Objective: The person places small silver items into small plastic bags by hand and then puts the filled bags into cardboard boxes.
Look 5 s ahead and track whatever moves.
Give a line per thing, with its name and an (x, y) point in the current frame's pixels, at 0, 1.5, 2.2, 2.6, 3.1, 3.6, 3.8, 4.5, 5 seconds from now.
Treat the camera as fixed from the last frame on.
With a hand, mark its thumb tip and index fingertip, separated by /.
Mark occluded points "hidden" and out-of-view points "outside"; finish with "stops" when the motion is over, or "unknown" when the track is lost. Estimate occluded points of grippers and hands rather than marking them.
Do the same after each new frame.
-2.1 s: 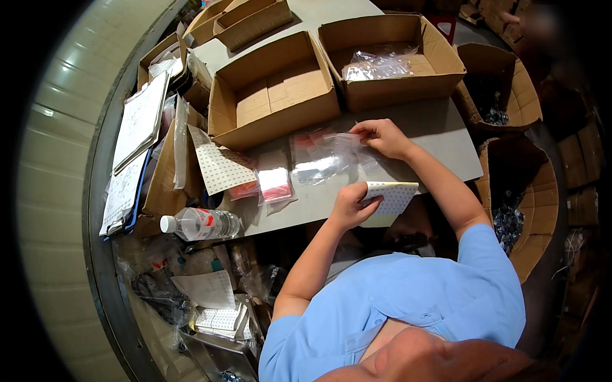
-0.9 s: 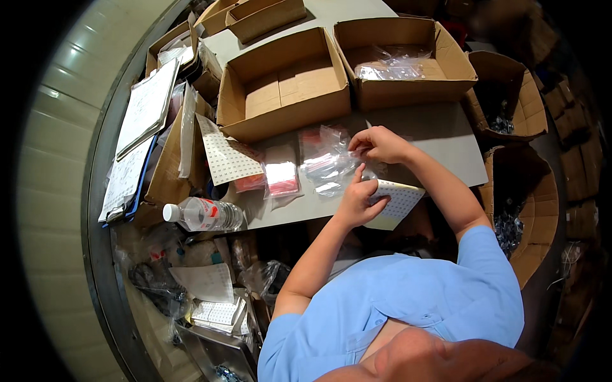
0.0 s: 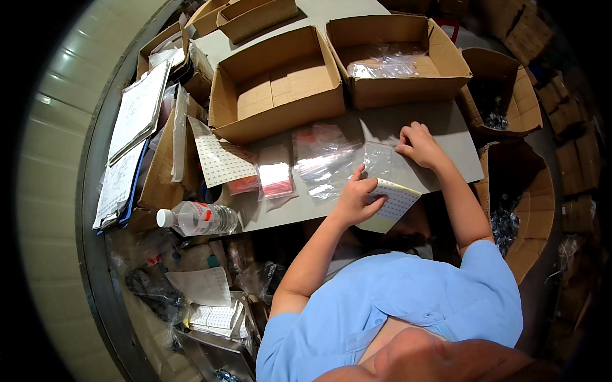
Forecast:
white sticker sheet with yellow backing: (389, 204) (389, 208) (393, 207) (392, 207) (392, 208) (389, 199) (383, 198) (364, 214) (355, 214)
left hand: (383, 198)/(373, 194) (381, 197)/(374, 190) (386, 197)/(373, 191) (386, 198)/(372, 191) (386, 200)/(375, 194) (375, 190)/(374, 180) (371, 198)/(370, 185) (350, 207)/(349, 196) (343, 206)/(340, 196)
right hand: (398, 152)/(404, 142) (382, 187)/(379, 179) (397, 153)/(392, 143) (389, 161)/(386, 150) (379, 160)/(381, 153) (404, 185)/(401, 170) (400, 190)/(397, 181) (385, 193)/(384, 184) (378, 194)/(381, 186)

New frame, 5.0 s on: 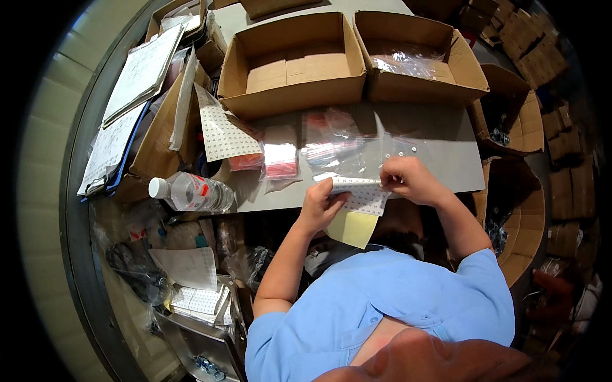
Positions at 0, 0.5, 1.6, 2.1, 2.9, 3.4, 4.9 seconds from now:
small clear zip bags: (399, 147) hidden (392, 152) (402, 155) (424, 57) (412, 65) hidden
left hand: (347, 196)/(345, 185) (355, 203)/(349, 199) (357, 204)/(357, 198) (355, 205)/(355, 199) (356, 203)/(358, 197) (356, 204)/(353, 199) (356, 208)/(352, 202)
right hand: (384, 188)/(388, 181) (379, 151)/(374, 135) (377, 156)/(382, 134) (365, 184)/(376, 140) (435, 55)/(437, 47) (405, 135)/(408, 118) (325, 155)/(323, 144)

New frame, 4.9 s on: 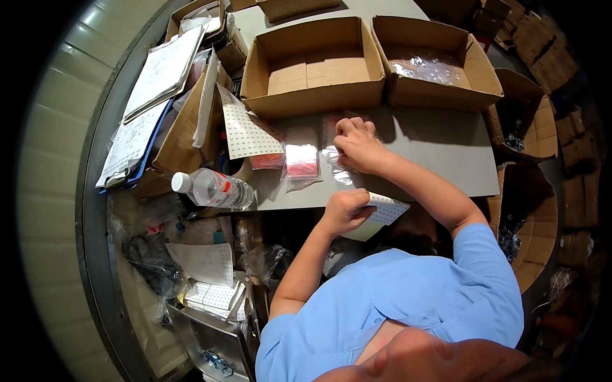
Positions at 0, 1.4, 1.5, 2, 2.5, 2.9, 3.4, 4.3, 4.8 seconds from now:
white sticker sheet with yellow backing: (381, 212) (403, 195) (404, 195) (404, 197) (400, 193) (401, 197) (405, 200) stops
small clear zip bags: (339, 155) (414, 150) (410, 147) (415, 145) (418, 150) stops
left hand: (373, 209)/(369, 204) (397, 186)/(399, 177) (397, 187)/(399, 178) (396, 189)/(399, 180) (393, 182)/(390, 174) (396, 187)/(390, 179) (401, 187)/(394, 180) stops
right hand: (343, 157)/(342, 146) (415, 129)/(424, 131) (416, 140)/(421, 127) (424, 125)/(433, 137) (421, 167)/(416, 161) (417, 177)/(417, 171) (440, 143)/(439, 138) (429, 140)/(436, 130) (428, 163)/(431, 157)

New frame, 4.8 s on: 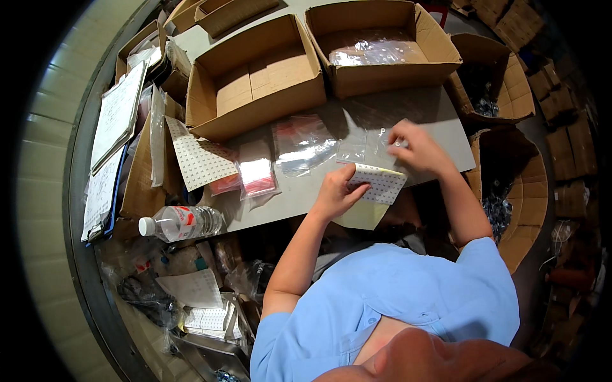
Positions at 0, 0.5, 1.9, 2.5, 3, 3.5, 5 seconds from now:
small clear zip bags: (374, 142) (374, 142) (367, 141) (370, 142) (373, 39) (365, 50) hidden
right hand: (392, 151)/(394, 144) (374, 174)/(379, 166) (372, 130)/(381, 109) (381, 144)/(374, 134) (381, 44)/(377, 36) (399, 144)/(391, 133) (382, 125)/(384, 115)

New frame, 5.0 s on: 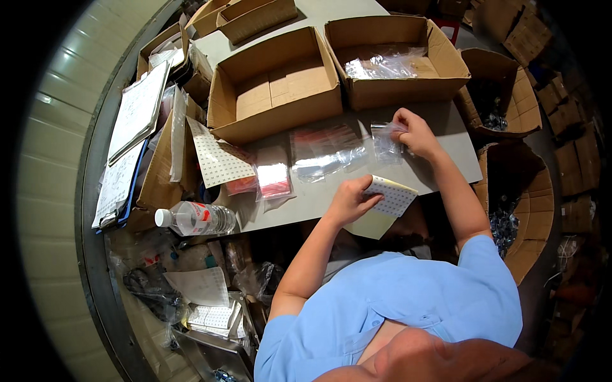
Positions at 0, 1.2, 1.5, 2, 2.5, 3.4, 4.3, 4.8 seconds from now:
right hand: (392, 137)/(395, 128) (421, 139)/(422, 137) (404, 159)/(406, 151) (378, 186)/(379, 180) (381, 189)/(385, 183) (417, 145)/(423, 142) (403, 151)/(408, 146) (386, 118)/(395, 105)

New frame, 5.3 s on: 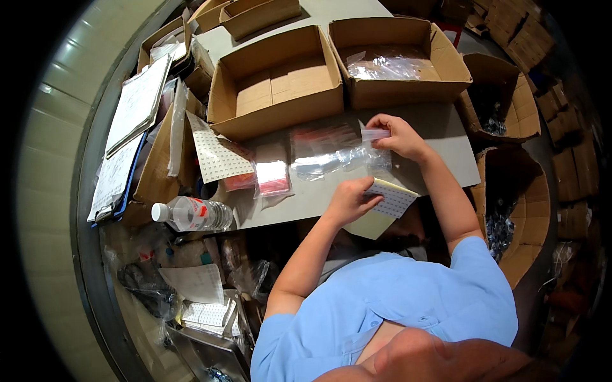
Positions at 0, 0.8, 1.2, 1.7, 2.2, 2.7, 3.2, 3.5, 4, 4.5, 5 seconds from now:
white sticker sheet with yellow backing: (386, 204) (387, 205) (386, 205) (385, 206) (386, 205) (384, 203) (376, 197) (377, 200) (379, 202) stops
small clear zip bags: (377, 148) (384, 129) (393, 147) (387, 145) (390, 142) (386, 149) stops
left hand: (380, 197)/(367, 191) (380, 197)/(367, 191) (378, 197)/(368, 191) (378, 197)/(368, 191) (379, 198)/(368, 191) (377, 195)/(372, 186) (370, 187)/(367, 179) (371, 190)/(369, 178) (370, 191)/(371, 181) (366, 192)/(370, 181) (372, 191)/(370, 182)
right hand: (373, 144)/(370, 132) (392, 127)/(393, 122) (401, 133)/(405, 135) (392, 131)/(394, 132) (388, 117)/(395, 117) (393, 141)/(392, 135) (398, 182)/(393, 164) (400, 187)/(398, 176) (402, 187)/(398, 181) (403, 183)/(404, 176) (416, 177)/(415, 173)

